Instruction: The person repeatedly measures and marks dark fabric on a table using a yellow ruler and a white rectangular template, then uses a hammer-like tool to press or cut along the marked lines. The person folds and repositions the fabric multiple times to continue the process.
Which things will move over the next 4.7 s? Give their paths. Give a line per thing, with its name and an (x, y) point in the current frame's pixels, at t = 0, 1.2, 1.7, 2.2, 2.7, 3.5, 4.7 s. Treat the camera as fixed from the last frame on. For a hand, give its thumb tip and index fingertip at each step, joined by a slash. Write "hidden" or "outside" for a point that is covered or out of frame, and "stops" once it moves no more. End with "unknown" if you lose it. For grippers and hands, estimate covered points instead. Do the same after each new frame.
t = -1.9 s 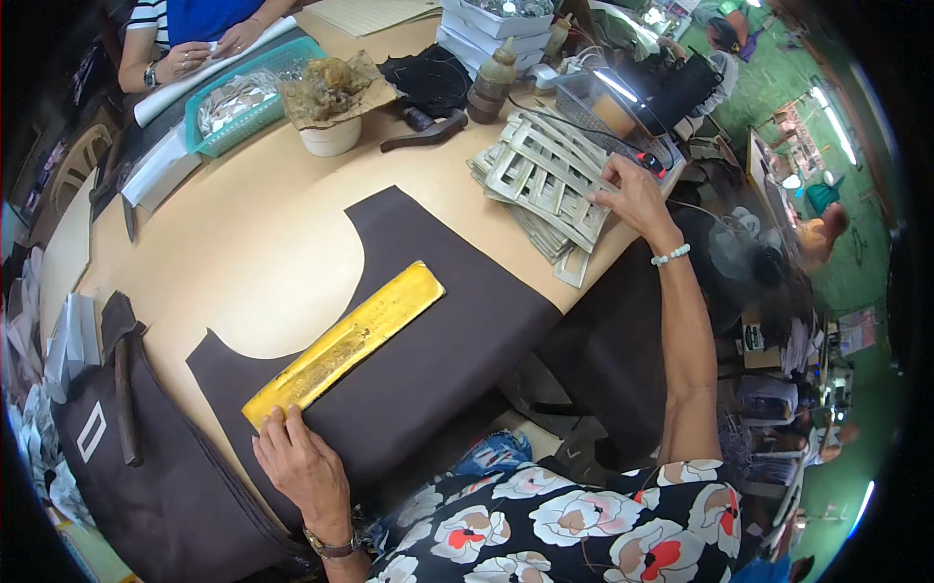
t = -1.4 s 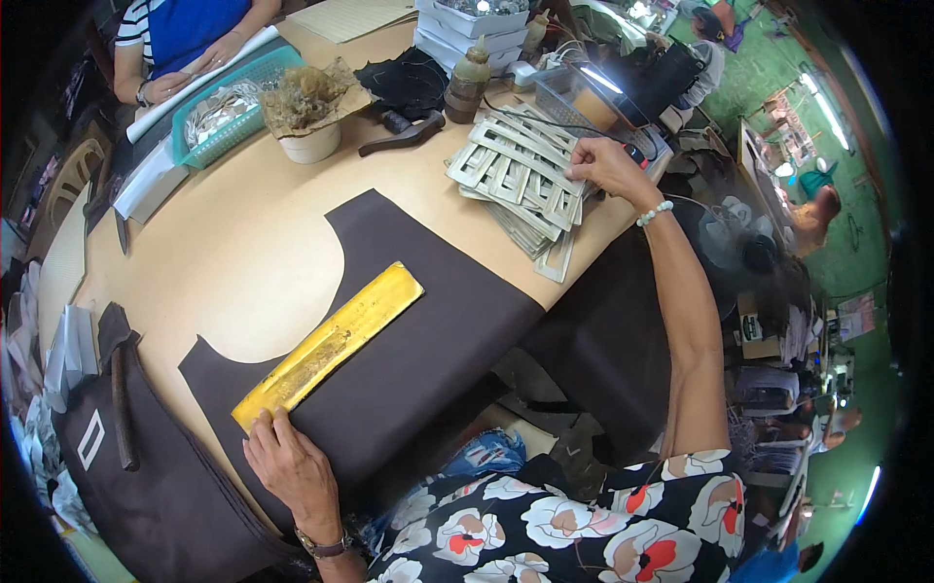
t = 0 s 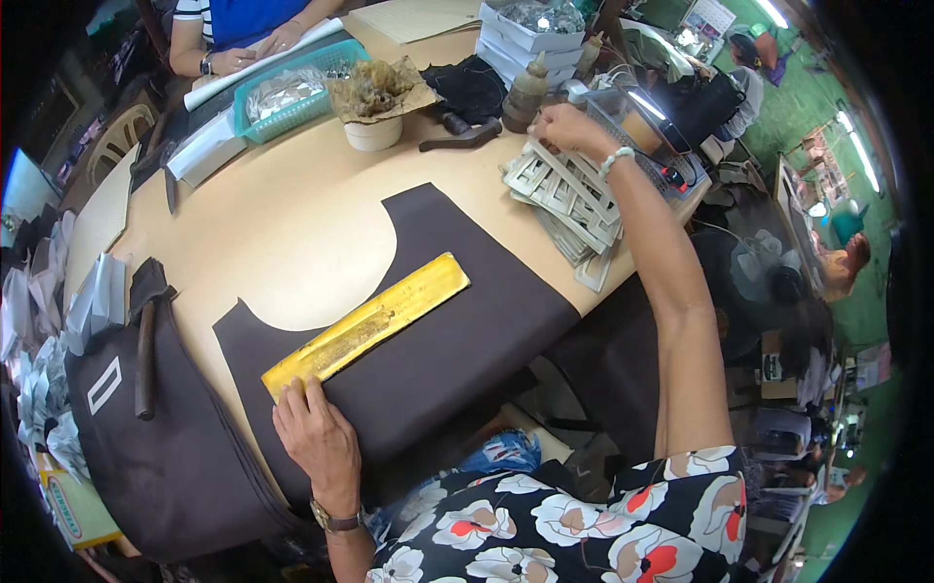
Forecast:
white rectangular slotted template: (562, 165) (402, 364) (393, 368) (393, 369) (389, 369) (385, 366) (382, 356)
left hand: (316, 401)/(310, 380) (300, 381)/(301, 369) (325, 405)/(304, 377) (326, 408)/(304, 377) (323, 410)/(303, 378) (328, 408)/(320, 386) (334, 425)/(345, 392)
right hand: (527, 134)/(537, 137) (437, 324)/(434, 318) (429, 324)/(431, 321) (429, 325)/(430, 322) (454, 331)/(458, 304) (454, 341)/(440, 327) (393, 371)/(389, 335)

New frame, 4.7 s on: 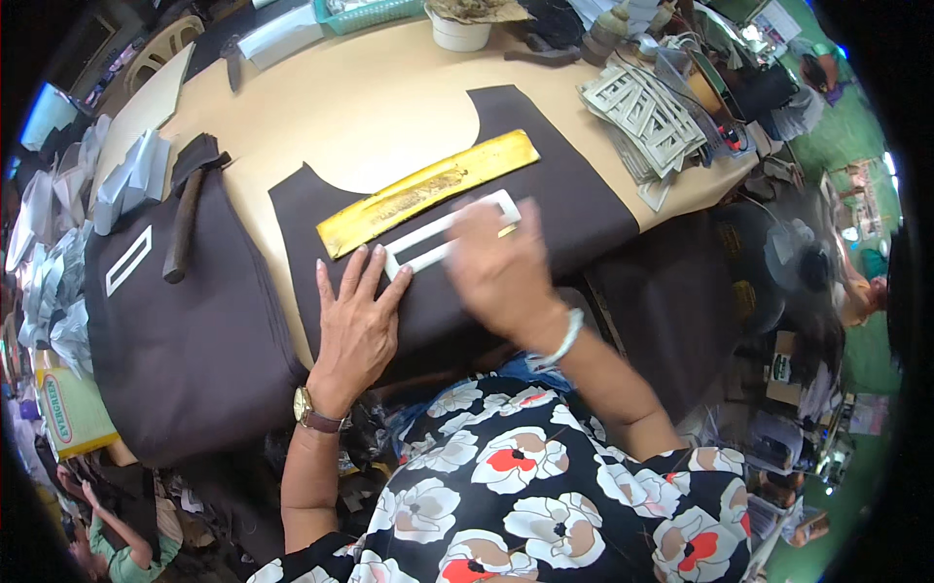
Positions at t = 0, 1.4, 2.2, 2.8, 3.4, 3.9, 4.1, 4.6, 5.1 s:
yellow ruler strip: (428, 191) (379, 87) stops
dark fabric panel with curved cutout: (452, 289) (452, 289) (347, 434) (217, 553) (205, 354) (201, 329) stops
white rectangular slotted template: (450, 236) (458, 247) (358, 488) (236, 405) (129, 283) (140, 269) (135, 271) stops
wooden-handled hammer: (187, 213) (187, 213) (187, 213) (187, 213) hidden hidden hidden hidden (234, 156)
left hand: (385, 304)/(405, 269) (354, 298)/(323, 268) (329, 518)/(306, 512) unknown
right hand: (461, 251)/(463, 215) (445, 119)/(447, 88) (412, 420)/(406, 408) (150, 538)/(149, 563) (215, 216)/(199, 214) (201, 219)/(210, 193) (198, 218)/(206, 192) (208, 176)/(213, 156) (201, 197)/(216, 193)

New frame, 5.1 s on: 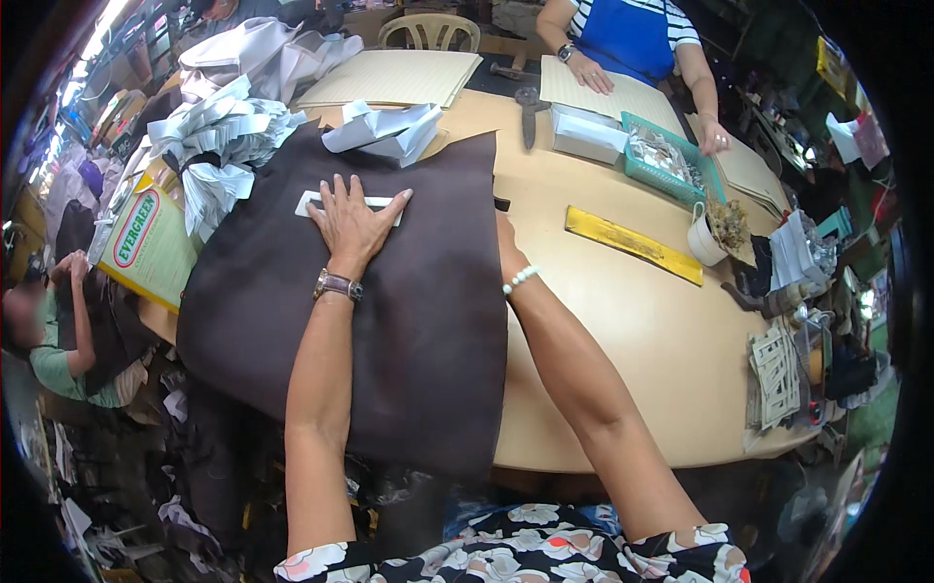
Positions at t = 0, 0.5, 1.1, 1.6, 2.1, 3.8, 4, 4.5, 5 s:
wooden-handled hammer: (502, 204) (536, 173) (407, 277) (437, 242) (441, 204) stops
dark fabric panel with curved cutout: (734, 509) (734, 509) (734, 509) (734, 509) (734, 509) (722, 529) (723, 532) (726, 531) (705, 537)
right hand: (454, 212)/(460, 217) (522, 171)/(546, 156) (393, 284)/(406, 236) (424, 242)/(444, 207) (450, 429)/(462, 377) (687, 472)/(689, 463) (694, 479)/(699, 471) (702, 479)/(709, 468) (743, 480)/(735, 481)

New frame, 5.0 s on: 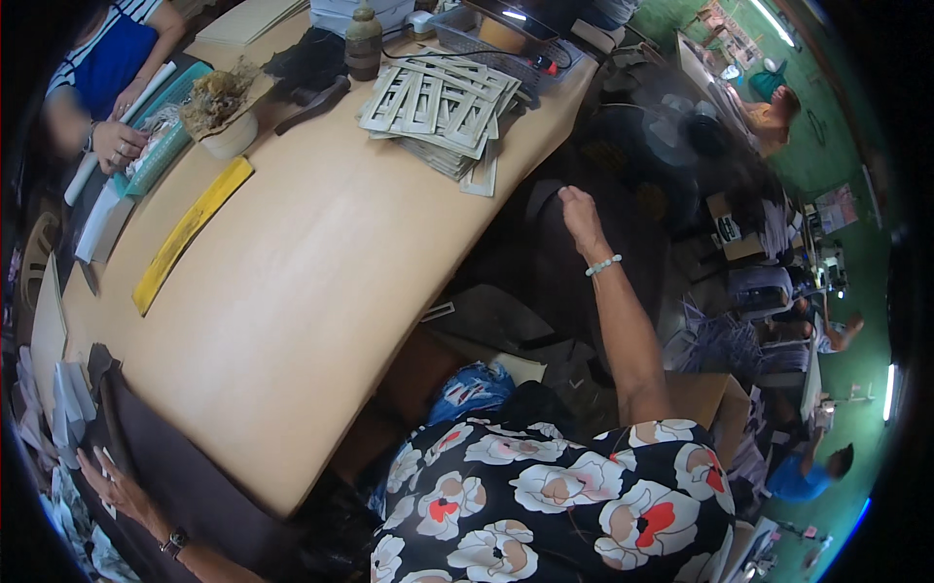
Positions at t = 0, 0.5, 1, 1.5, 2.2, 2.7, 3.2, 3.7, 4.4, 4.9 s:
dark fabric panel with curved cutout: (591, 270) (583, 262) (444, 240) (326, 347) (184, 418) (274, 384) (308, 351) (303, 372) stops
left hand: (103, 459)/(86, 448) (163, 446)/(128, 430) (475, 379)/(377, 283) (268, 464)/(241, 448) (129, 471)/(93, 469) (248, 477)/(190, 471) (368, 395)/(299, 364) (341, 544)/(303, 531) (336, 376)/(273, 357) (308, 398)/(251, 385)
right hand: (559, 187)/(555, 194) (578, 196)/(578, 203) (404, 136)/(388, 129) (281, 270)/(281, 212) (381, 101)/(385, 64) (460, 210)/(451, 174) (437, 228)/(431, 192) (356, 262)/(358, 201) (226, 224)/(220, 200) (204, 234)/(200, 207)

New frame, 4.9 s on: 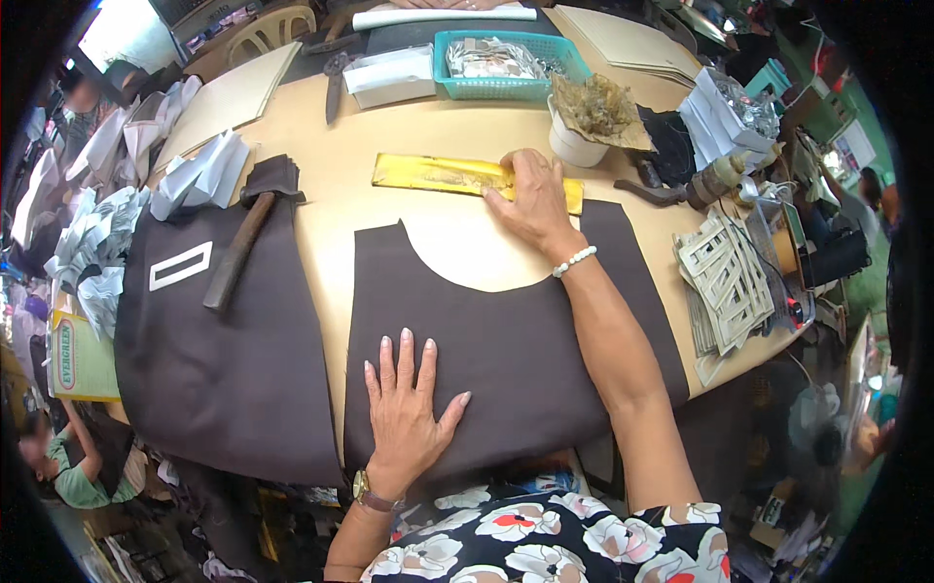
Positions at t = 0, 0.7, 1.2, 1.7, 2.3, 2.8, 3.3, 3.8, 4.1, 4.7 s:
yellow ruler strip: (479, 179) (528, 340) (511, 325) (515, 313) (512, 311) stops
left hand: (464, 398)/(429, 344) (435, 379)/(372, 329) (412, 374)/(390, 335) (417, 382)/(402, 344) (419, 381)/(405, 343) (432, 375)/(413, 342) (461, 420)/(432, 371) (474, 438)/(456, 378) (479, 454)/(459, 392) (468, 413)/(437, 362)
right hand: (494, 188)/(509, 164) (610, 315)/(626, 286) (631, 330)/(638, 304) (625, 338)/(630, 308) (613, 343)/(618, 313) (616, 340)/(625, 311) (565, 450)/(463, 384) (589, 452)/(458, 431) (605, 448)/(490, 430) (638, 400)/(580, 354)

